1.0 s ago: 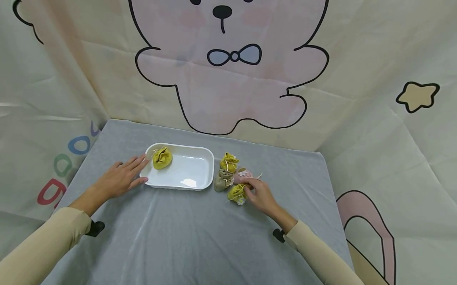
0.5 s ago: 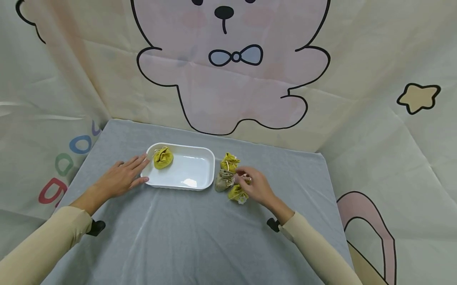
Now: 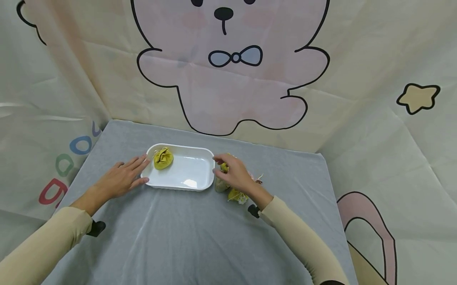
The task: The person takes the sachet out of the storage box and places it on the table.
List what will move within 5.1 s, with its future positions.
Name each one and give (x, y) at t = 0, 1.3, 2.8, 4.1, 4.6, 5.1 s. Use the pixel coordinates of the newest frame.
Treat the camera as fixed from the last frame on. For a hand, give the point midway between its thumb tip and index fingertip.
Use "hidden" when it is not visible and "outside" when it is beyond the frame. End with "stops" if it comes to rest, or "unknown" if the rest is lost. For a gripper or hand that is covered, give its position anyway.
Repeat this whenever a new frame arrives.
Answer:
right hand: (216, 165) (178, 155) (162, 155) (164, 156) (163, 157) (170, 156)

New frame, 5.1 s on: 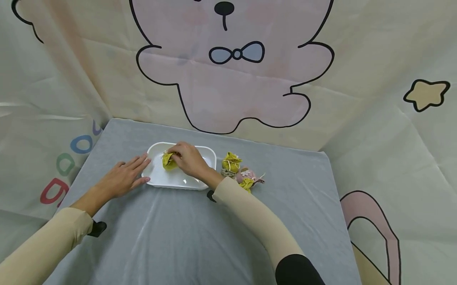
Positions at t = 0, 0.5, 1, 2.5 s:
yellow drawstring sachet: (170, 162) (178, 163) (200, 165) (258, 156)
right hand: (171, 155) (181, 157) (205, 158) (269, 150)

